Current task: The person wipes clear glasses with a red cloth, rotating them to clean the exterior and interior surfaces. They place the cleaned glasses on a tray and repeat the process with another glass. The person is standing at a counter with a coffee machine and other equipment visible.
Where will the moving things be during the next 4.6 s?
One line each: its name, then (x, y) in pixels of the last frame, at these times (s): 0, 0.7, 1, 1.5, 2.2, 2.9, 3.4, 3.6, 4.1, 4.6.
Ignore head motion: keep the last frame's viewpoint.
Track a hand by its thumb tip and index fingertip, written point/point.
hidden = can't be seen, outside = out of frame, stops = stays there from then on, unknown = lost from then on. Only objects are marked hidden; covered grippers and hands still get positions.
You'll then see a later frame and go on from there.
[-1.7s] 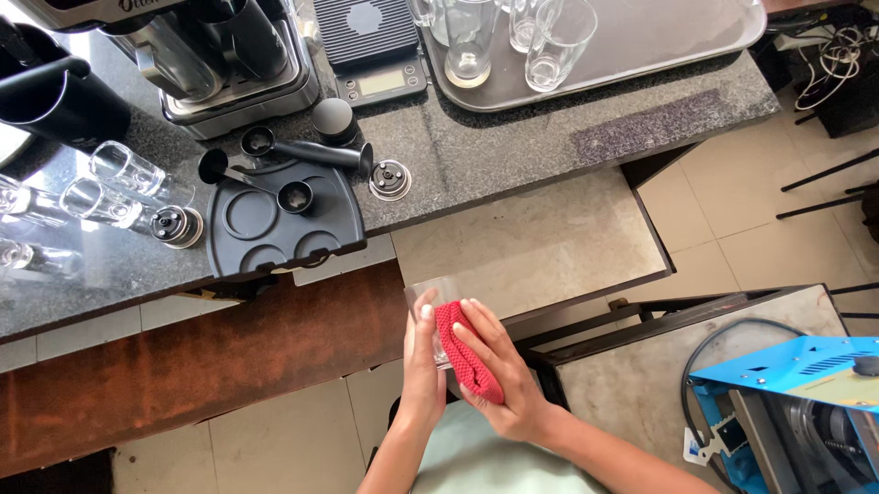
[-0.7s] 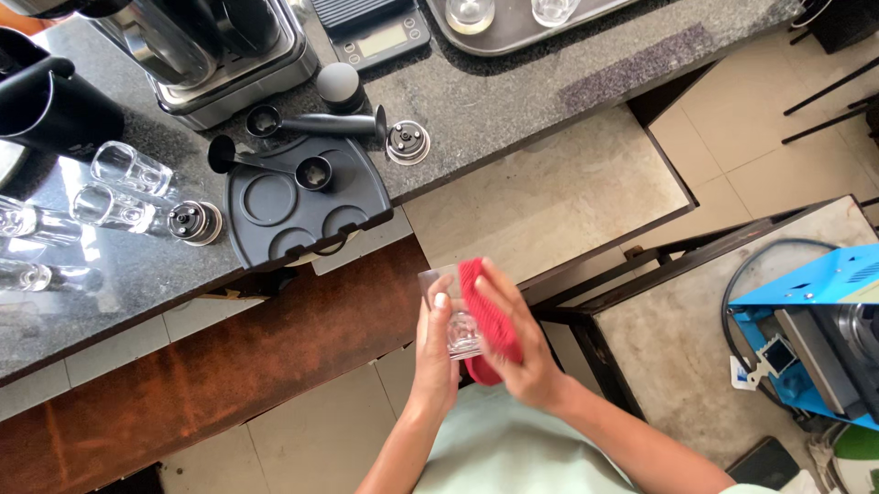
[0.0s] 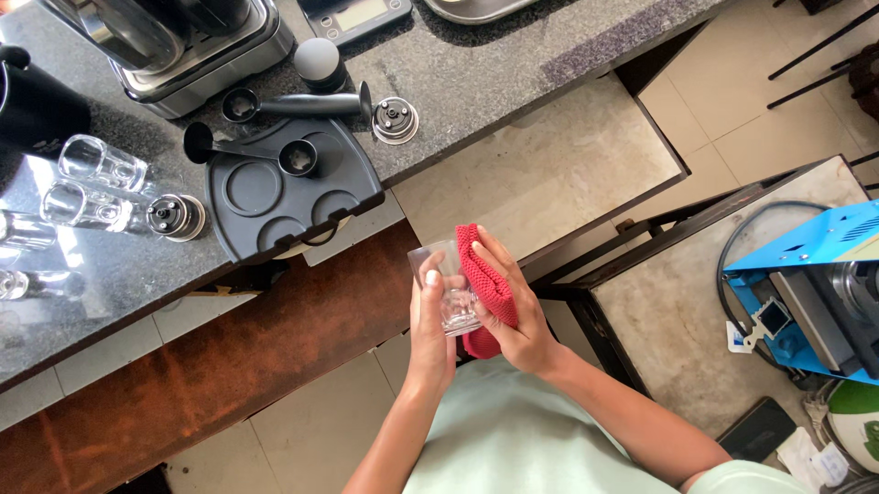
clear drinking glass: (446, 287) (444, 293) (429, 282) (429, 287) (441, 305) (433, 305) (429, 300) (453, 312) stops
red cloth: (485, 285) (476, 293) (468, 333) (477, 340) (475, 309) (474, 333) (470, 335) (482, 299) (476, 296) (480, 291)
left hand: (428, 274)/(442, 253) (439, 283)/(445, 262) (418, 277)/(421, 258) (412, 279)/(423, 258) (443, 291)/(441, 268) (423, 289)/(432, 270) (417, 285)/(427, 269) (442, 295)/(448, 278) (434, 291)/(443, 274) (446, 293)/(442, 272)
right hand: (476, 307)/(477, 247) (470, 317)/(467, 259) (466, 360)/(454, 304) (470, 357)/(465, 298) (465, 330)/(465, 271) (466, 343)/(463, 287) (463, 348)/(459, 289) (472, 313)/(472, 257) (466, 311)/(468, 254) (468, 309)/(472, 249)

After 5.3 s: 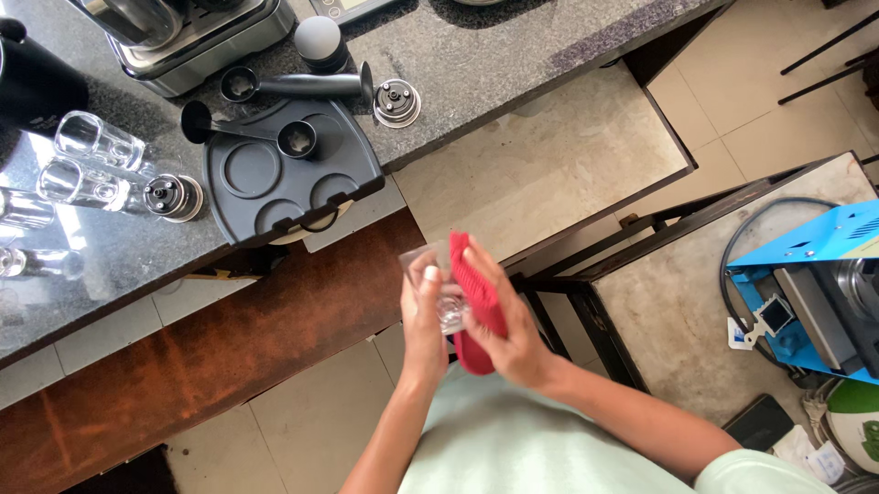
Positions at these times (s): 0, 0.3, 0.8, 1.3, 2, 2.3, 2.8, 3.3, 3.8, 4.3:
clear drinking glass: (438, 288) (437, 291) (431, 285) (423, 284) (427, 294) (425, 293) (430, 294) (429, 293) (429, 277) (407, 265)
red cloth: (477, 301) (476, 306) (472, 308) (469, 312) (470, 314) (473, 319) (477, 321) (474, 316) (483, 311) (449, 318)
left hand: (433, 273)/(436, 256) (430, 276)/(434, 260) (422, 273)/(424, 254) (417, 273)/(413, 252) (419, 280)/(427, 260) (417, 280)/(420, 257) (422, 278)/(425, 258) (423, 275)/(426, 254) (406, 267)/(417, 243) (364, 264)/(429, 256)
right hand: (465, 313)/(470, 252) (467, 317)/(470, 258) (460, 322)/(460, 261) (456, 322)/(456, 260) (462, 334)/(456, 269) (462, 324)/(461, 263) (465, 322)/(460, 263) (462, 331)/(462, 269) (473, 307)/(465, 255) (450, 344)/(439, 294)

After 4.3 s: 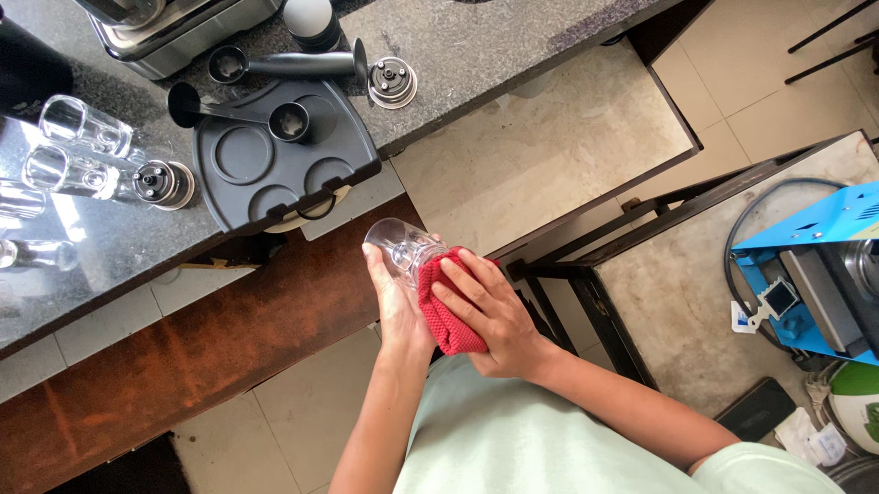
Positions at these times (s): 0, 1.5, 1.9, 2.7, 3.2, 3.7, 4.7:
clear drinking glass: (405, 252) (436, 285) (439, 284) (432, 266) (439, 264) (438, 260) (440, 292)
red cloth: (448, 305) (455, 269) (467, 273) (453, 313) (456, 313) (454, 310) (468, 295)
left hand: (361, 252)/(428, 242) (406, 264)/(427, 241) (412, 265)/(416, 238) (395, 268)/(408, 243) (392, 268)/(417, 239) (386, 270)/(416, 240) (426, 266)/(426, 242)
right hand: (449, 331)/(437, 281) (456, 296)/(443, 237) (466, 304)/(450, 247) (460, 342)/(439, 290) (461, 350)/(436, 299) (454, 351)/(429, 300) (464, 319)/(456, 264)

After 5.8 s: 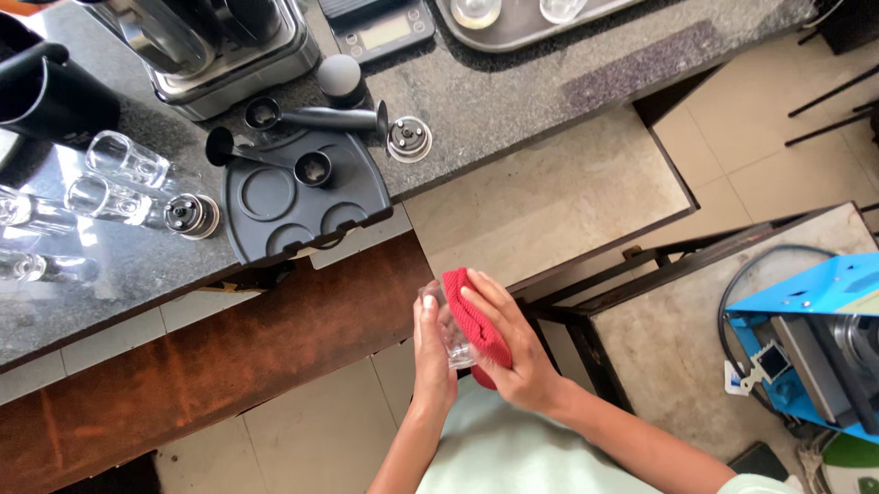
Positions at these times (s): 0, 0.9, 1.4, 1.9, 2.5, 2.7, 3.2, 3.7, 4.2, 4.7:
clear drinking glass: (449, 325) (452, 288) (433, 272) (435, 272) (436, 265) (460, 293) (457, 292) (446, 295) (428, 293) (412, 282)
red cloth: (475, 322) (487, 301) (487, 320) (478, 296) (477, 295) (485, 265) (493, 276) (484, 286) (482, 301) (465, 306)
left hand: (425, 300)/(439, 280) (438, 280)/(450, 260) (400, 265)/(425, 243) (423, 266)/(427, 248) (436, 275)/(442, 254) (433, 272)/(447, 256) (428, 271)/(441, 254) (423, 276)/(439, 259) (393, 283)/(427, 261) (397, 277)/(403, 265)
right hand: (471, 342)/(466, 287) (492, 330)/(476, 274) (498, 344)/(473, 301) (489, 328)/(461, 279) (485, 332)/(458, 281) (483, 295)/(470, 238) (489, 297)/(477, 245) (483, 311)/(468, 257) (482, 324)/(462, 269) (479, 341)/(448, 291)

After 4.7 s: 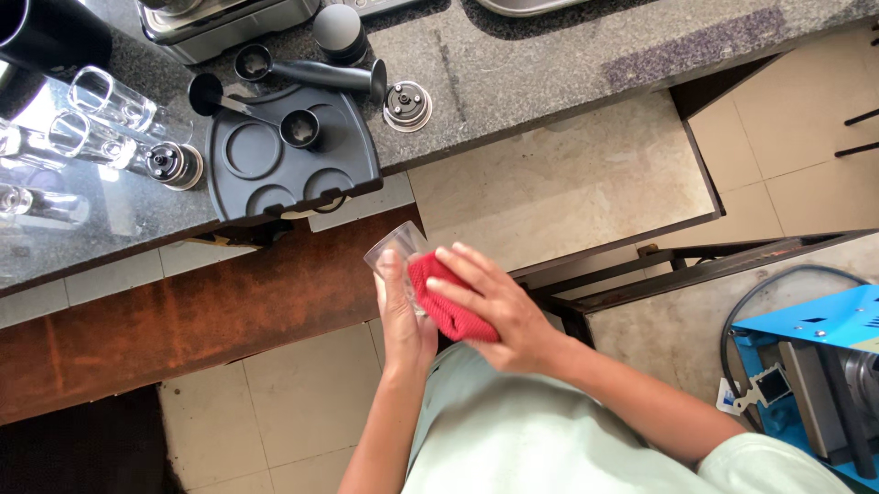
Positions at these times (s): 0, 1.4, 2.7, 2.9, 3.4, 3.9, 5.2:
clear drinking glass: (401, 263) (395, 274) (454, 261) (480, 282) (476, 272) (466, 278) (505, 267)
red cloth: (448, 298) (486, 293) (485, 303) (491, 266) (494, 305) (482, 299) (458, 283)
left hand: (383, 258)/(396, 244) (348, 261)/(401, 249) (487, 272)/(421, 224) (511, 302)/(451, 244) (503, 296)/(443, 234) (431, 263)/(470, 259) (450, 265)/(458, 251)
right hand: (458, 335)/(431, 281) (494, 291)/(478, 258) (497, 249)/(458, 251) (517, 228)/(472, 235) (488, 275)/(472, 253) (481, 272)/(463, 253) (523, 231)/(488, 215)

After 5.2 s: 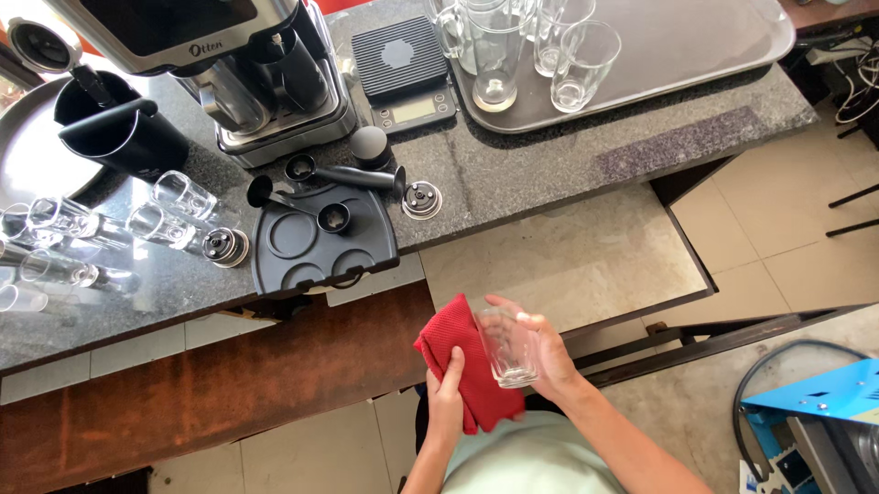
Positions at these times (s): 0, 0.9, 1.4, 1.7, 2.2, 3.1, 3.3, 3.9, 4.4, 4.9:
clear drinking glass: (507, 346) (512, 357) (518, 356) (525, 329) (530, 317) (533, 315) (533, 331) (528, 344) stops
red cloth: (464, 364) (469, 359) (478, 354) (514, 398) (516, 384) (520, 385) (502, 356) (489, 340) stops
left hand: (455, 346)/(463, 332) (483, 374)/(467, 329) (490, 376)/(480, 322) (536, 428)/(547, 373) (527, 410)/(540, 356) (539, 414)/(548, 360) (517, 378)/(509, 325) (504, 367)/(486, 309) (500, 366)/(482, 308) (497, 367)/(489, 308)
right hand: (521, 312)/(488, 298) (532, 320)/(492, 298) (529, 323)/(500, 299) (544, 306)/(512, 286) (548, 299)/(518, 277) (552, 295)/(512, 284) (545, 310)/(510, 297) (544, 314)/(504, 301) (549, 315)/(507, 304) (535, 316)/(501, 304)

